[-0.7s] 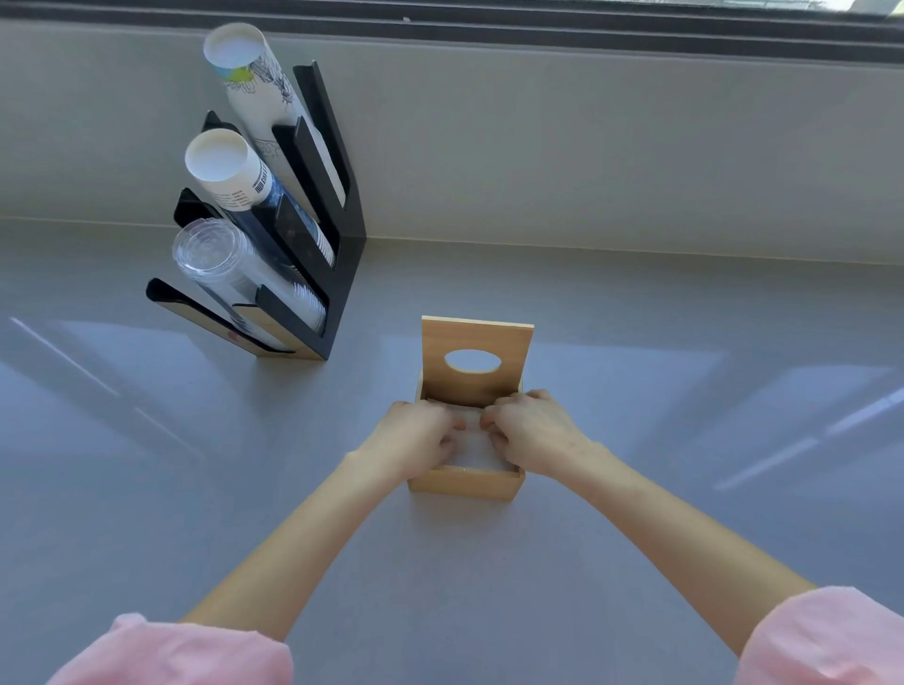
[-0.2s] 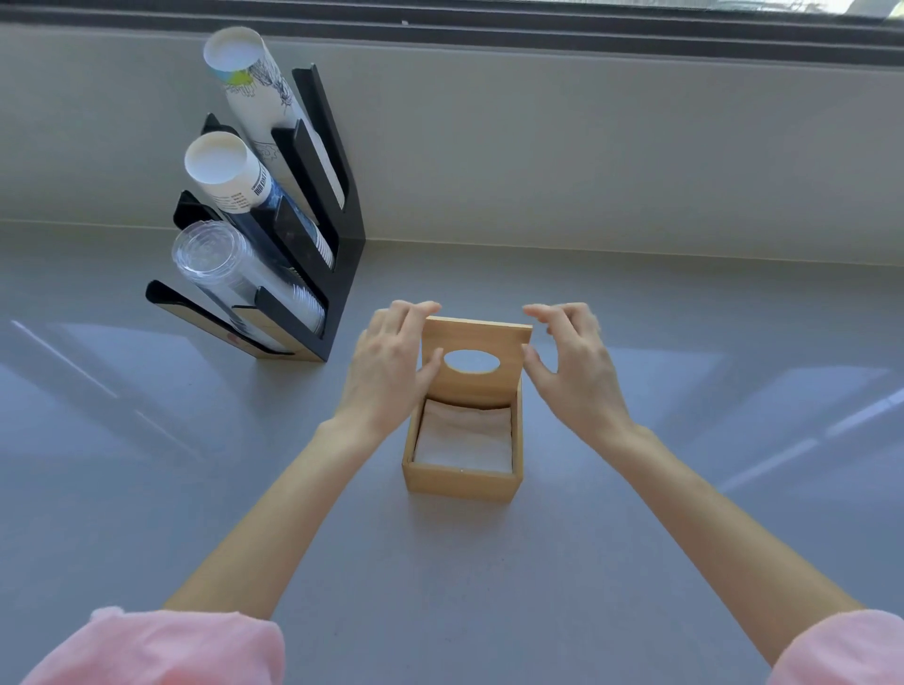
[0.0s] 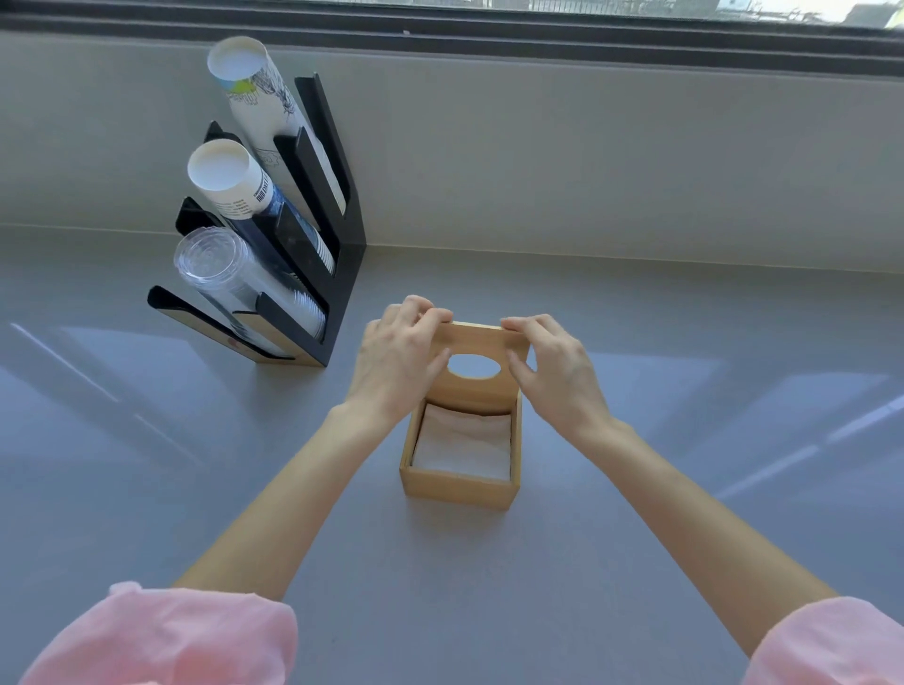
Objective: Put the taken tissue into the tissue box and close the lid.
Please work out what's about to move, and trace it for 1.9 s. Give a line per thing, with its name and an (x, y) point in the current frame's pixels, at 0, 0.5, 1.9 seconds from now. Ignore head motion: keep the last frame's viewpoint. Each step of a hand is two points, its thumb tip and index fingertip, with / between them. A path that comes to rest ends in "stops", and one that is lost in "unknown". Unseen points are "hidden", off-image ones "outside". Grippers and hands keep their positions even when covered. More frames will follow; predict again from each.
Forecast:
wooden tissue box lid with oval hole: (473, 366) (467, 394) (466, 424)
left hand: (444, 340)/(443, 310) (431, 395)/(433, 393) (433, 456)/(439, 427)
right hand: (515, 342)/(504, 314) (517, 399)/(496, 389) (507, 474)/(493, 452)

